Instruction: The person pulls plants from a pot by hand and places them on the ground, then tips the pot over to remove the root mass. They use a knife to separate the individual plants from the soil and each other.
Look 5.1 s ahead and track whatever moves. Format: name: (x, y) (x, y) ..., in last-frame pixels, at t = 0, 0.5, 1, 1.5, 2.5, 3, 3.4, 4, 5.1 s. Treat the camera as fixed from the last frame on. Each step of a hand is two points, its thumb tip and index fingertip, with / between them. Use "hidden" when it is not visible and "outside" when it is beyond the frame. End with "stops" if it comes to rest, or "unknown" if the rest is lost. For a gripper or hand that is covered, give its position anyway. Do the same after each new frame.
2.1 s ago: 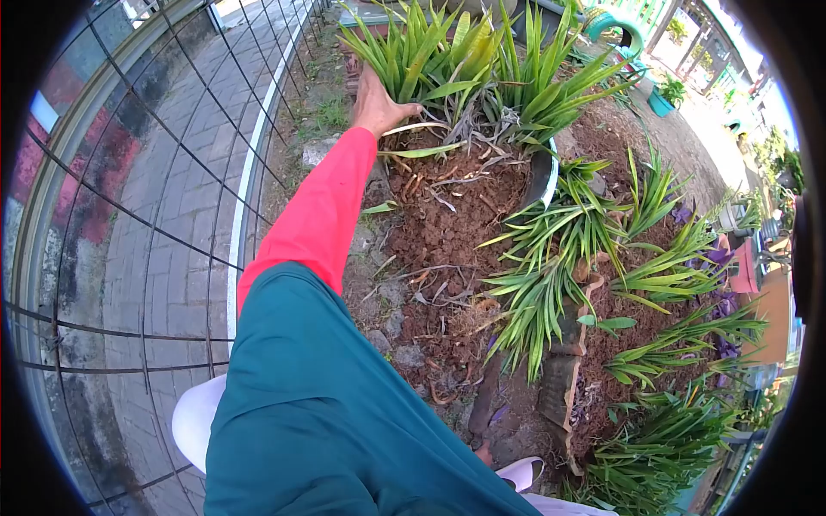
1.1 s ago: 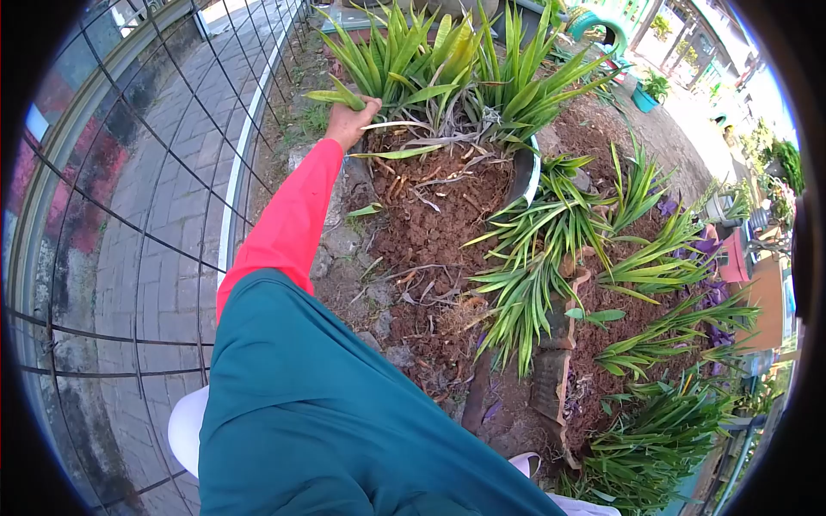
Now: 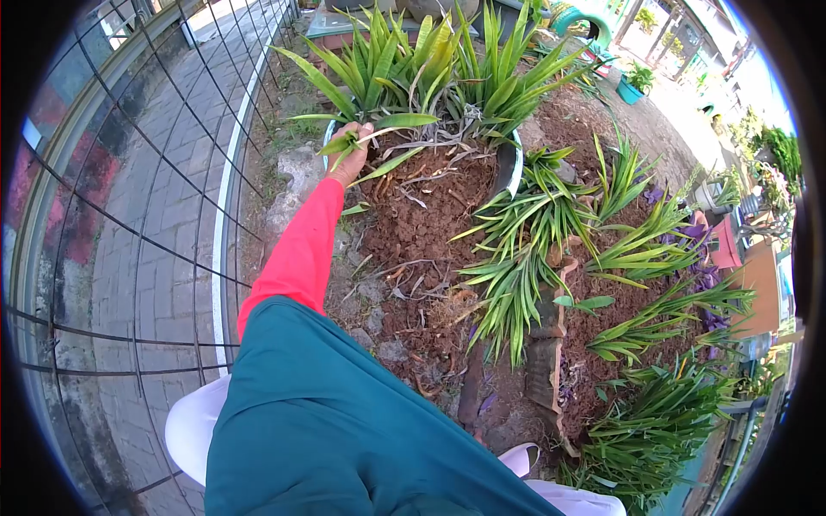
large green leafy plant with roots: (354, 132) (351, 145) (351, 176) (351, 199) (347, 211) (347, 226) (353, 229) (383, 265) (409, 346)
left hand: (370, 128)/(360, 141) (369, 164)/(366, 169) (373, 196)/(365, 198) (377, 225)/(370, 226) (375, 246)/(367, 233) (324, 259)/(311, 245) (333, 157)/(334, 162) (321, 158)/(317, 162) (415, 289)/(419, 299)
right hand: (459, 440)/(473, 434) (459, 439)/(474, 433) (460, 438)/(474, 435) (460, 438)/(474, 436) (387, 165)/(388, 183) (347, 239)/(346, 249) (343, 235)/(342, 243) (389, 293)/(395, 301) (404, 378)/(406, 383)

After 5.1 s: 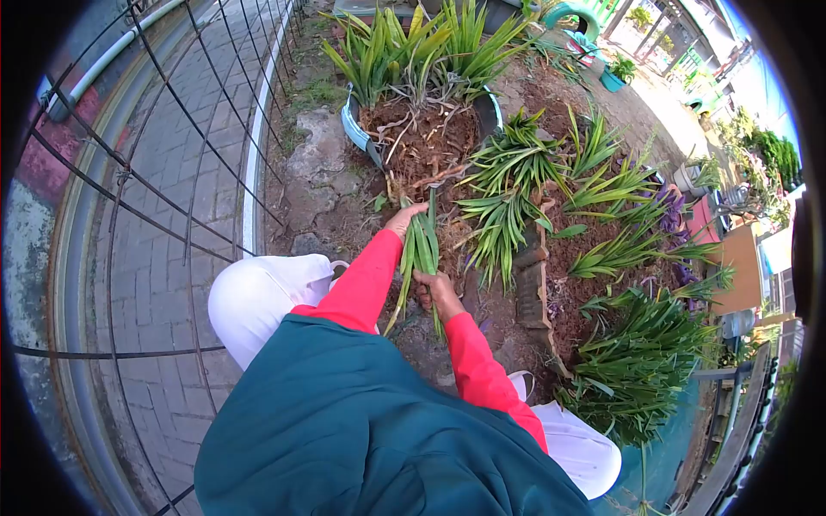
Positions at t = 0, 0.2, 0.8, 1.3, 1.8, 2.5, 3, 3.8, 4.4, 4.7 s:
large green leafy plant with roots: (419, 245) (424, 263) (412, 296) (402, 318) (399, 323) (400, 327) (403, 326) (414, 317) (421, 300) (422, 310)
machete with dark handle: (458, 273) (458, 273) (470, 308) (466, 323) (457, 257) (437, 256) (430, 312) (452, 287) (470, 299) (445, 282)
pale root piece with small sprout: (388, 191) (392, 204) (396, 211) (401, 222) (396, 227) (395, 232) (395, 230) (414, 237) (414, 237) (406, 249)
left hand: (424, 202)/(426, 212) (430, 239)/(433, 247) (422, 274)/(421, 274) (416, 304)/(409, 304) (409, 305)/(388, 302) (409, 313)/(397, 316) (411, 318)/(409, 315) (429, 315)/(408, 299) (410, 307)/(405, 302) (410, 313)/(405, 308)
right hand: (416, 271)/(418, 277) (421, 292)/(422, 298) (464, 325)/(463, 324) (458, 372)/(465, 363) (438, 331)/(448, 321) (444, 335)/(455, 328) (446, 364)/(451, 362) (470, 342)/(478, 330) (481, 312)/(487, 303) (495, 322)/(501, 316)

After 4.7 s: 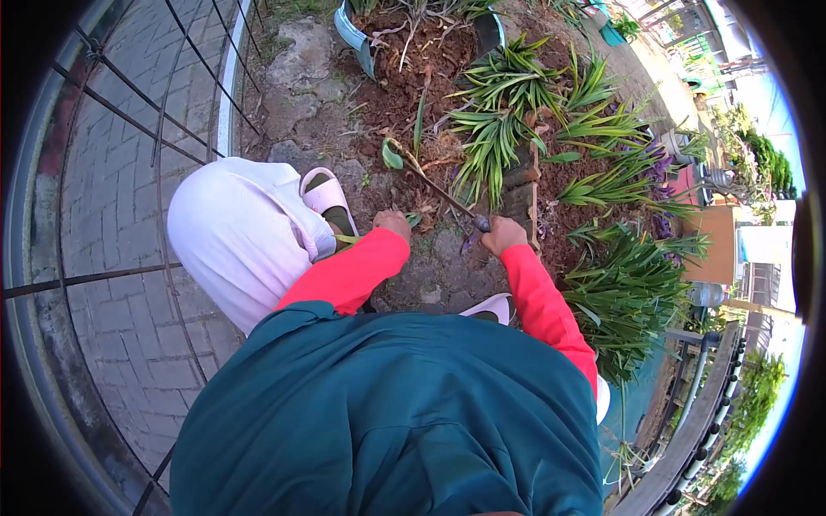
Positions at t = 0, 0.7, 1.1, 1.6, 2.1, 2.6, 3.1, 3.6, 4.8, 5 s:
large green leafy plant with roots: (405, 223) (411, 216) (485, 161) (545, 81) (545, 81) (557, 80) (541, 71) (547, 77) (518, 71) (518, 71)
machete with dark handle: (439, 190) (469, 237) (440, 258) (442, 225) (448, 243) (576, 118) (568, 74) (575, 110) (473, 206) (474, 209)
pale root piece with small sprout: (395, 155) (354, 124) stops
left hand: (395, 225)/(389, 219) (422, 220)/(411, 204) (508, 148)/(498, 147) (475, 126)/(474, 122) (370, 155)/(364, 159) (359, 153)/(358, 146) (360, 157)/(358, 147) (354, 156)/(353, 148) (341, 32)/(333, 35) outside
right hand: (488, 236)/(493, 231) (470, 292)/(475, 290) (424, 298)/(430, 297) (426, 298)/(431, 297) (439, 292)/(442, 295) (546, 148)/(546, 149) (568, 105)/(569, 108) (560, 121)/(556, 123) (455, 251)/(464, 248) (457, 256)/(472, 251)

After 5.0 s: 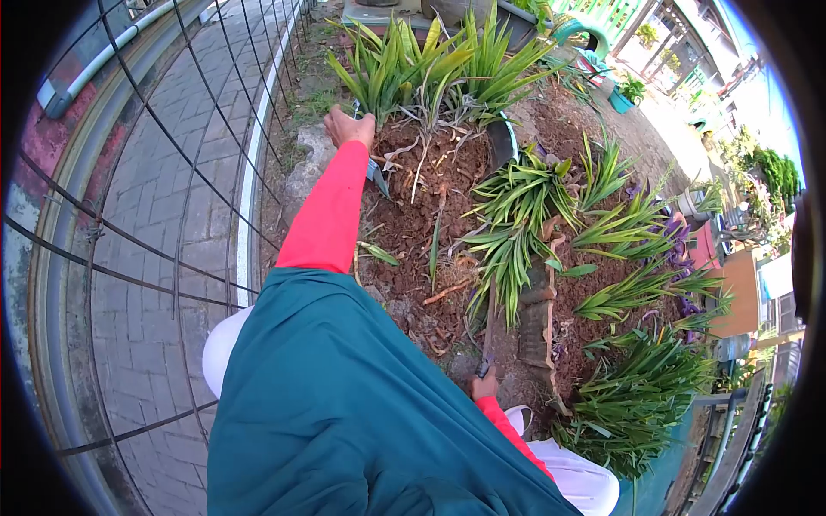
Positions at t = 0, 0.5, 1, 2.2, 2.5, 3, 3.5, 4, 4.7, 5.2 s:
machete with dark handle: (490, 329) (487, 327) hidden hidden hidden hidden (479, 348) stops
green plant with pale stem: (368, 90) (370, 88) (366, 107) (374, 98) (386, 121) (390, 142) (438, 199) (564, 201) (529, 131) (529, 131)
slender green shoot with brown root: hidden hidden hidden hidden hidden hidden hidden (372, 114) (379, 106) (389, 161)
left hand: (367, 116)/(335, 108) (385, 81)/(350, 68) (375, 107)/(369, 105) (360, 129)/(351, 125) (355, 129)/(348, 127) (353, 126)/(348, 126) (356, 128)/(351, 123) (356, 130)/(350, 124) (361, 130)/(353, 128) (357, 128)/(350, 133)
right hand: (472, 377)/(487, 369) (468, 371)/(478, 353) (412, 131)/(404, 119) (352, 124)/(374, 115) (375, 130)/(386, 130) (382, 157)/(396, 152) (453, 239)/(469, 235) (543, 229)/(541, 227) (358, 119)/(373, 116) (389, 177)/(395, 175)

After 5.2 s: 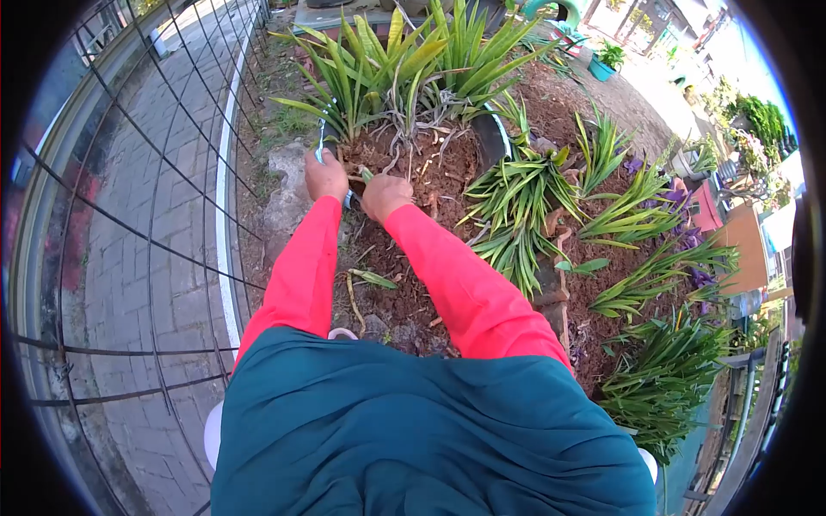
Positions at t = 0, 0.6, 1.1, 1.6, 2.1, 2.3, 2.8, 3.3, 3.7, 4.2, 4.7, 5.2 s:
slender green shoot with brown root: (368, 178) (368, 206) (402, 265) (561, 210) hidden hidden hidden hidden hidden hidden hidden hidden
small green shoot with white base: hidden hidden hidden hidden hidden hidden hidden hidden (490, 91) (488, 93) (488, 109) (492, 149)
right hand: (370, 199)/(377, 195) (368, 228)/(375, 229) (399, 287)/(401, 286) (561, 210)/(560, 209) (468, 138)/(467, 133) (481, 38)/(479, 24) (501, 51)/(504, 43) (498, 113)/(508, 111) (473, 102)/(473, 93) (474, 102)/(473, 99) (502, 93)/(497, 101) (504, 149)/(499, 161)

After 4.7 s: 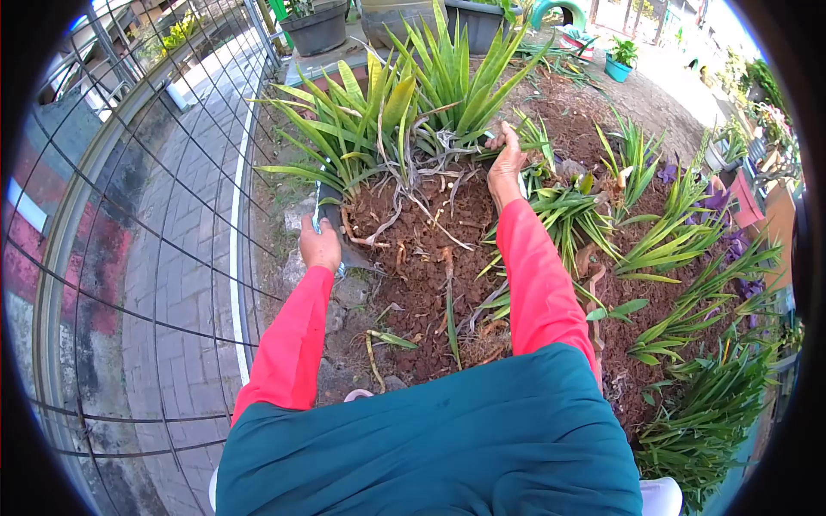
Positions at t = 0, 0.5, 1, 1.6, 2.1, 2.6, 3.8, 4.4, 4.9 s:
small green shoot with white base: (492, 144) (501, 192) (544, 357) (607, 239) (579, 228) (594, 112) hidden hidden hidden
yellow-green leafy plant: hidden hidden hidden hidden (470, 101) (470, 101) (487, 112) (514, 190) (505, 217)
right hand: (504, 123)/(500, 133) (515, 190)/(510, 205) (548, 334)/(538, 358) (598, 244)/(595, 242) (602, 243)/(600, 237) (610, 111)/(626, 115) (470, 118)/(472, 109) (490, 192)/(498, 186) (494, 227)/(502, 218)

